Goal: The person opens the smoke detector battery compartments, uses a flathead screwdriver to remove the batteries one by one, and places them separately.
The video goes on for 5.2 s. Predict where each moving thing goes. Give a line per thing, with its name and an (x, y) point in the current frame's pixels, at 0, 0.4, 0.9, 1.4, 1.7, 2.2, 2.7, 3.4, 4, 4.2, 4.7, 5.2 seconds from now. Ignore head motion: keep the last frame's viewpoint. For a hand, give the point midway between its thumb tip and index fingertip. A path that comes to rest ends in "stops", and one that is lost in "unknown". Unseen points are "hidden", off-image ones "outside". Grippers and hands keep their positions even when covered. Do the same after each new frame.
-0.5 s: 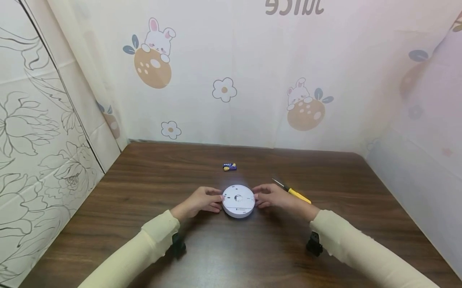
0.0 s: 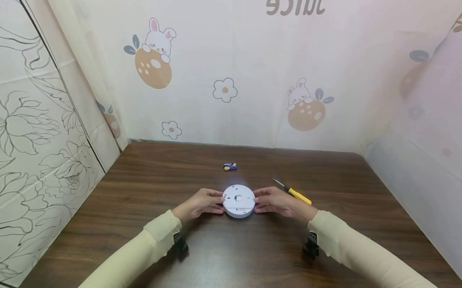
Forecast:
white round smoke detector: (239, 201) (240, 199) (240, 195) (240, 192) (240, 189) (241, 187) (240, 187) (240, 183) (240, 182) (241, 182) (242, 184) (242, 187)
left hand: (231, 199) (233, 197) (231, 188) (232, 186) (231, 184) (233, 186) (235, 185) (236, 181) (238, 183) (239, 183) (241, 184) (240, 187)
right hand: (260, 198) (261, 196) (261, 187) (262, 184) (262, 186) (263, 188) (262, 186) (261, 182) (260, 181) (260, 181) (261, 183) (259, 186)

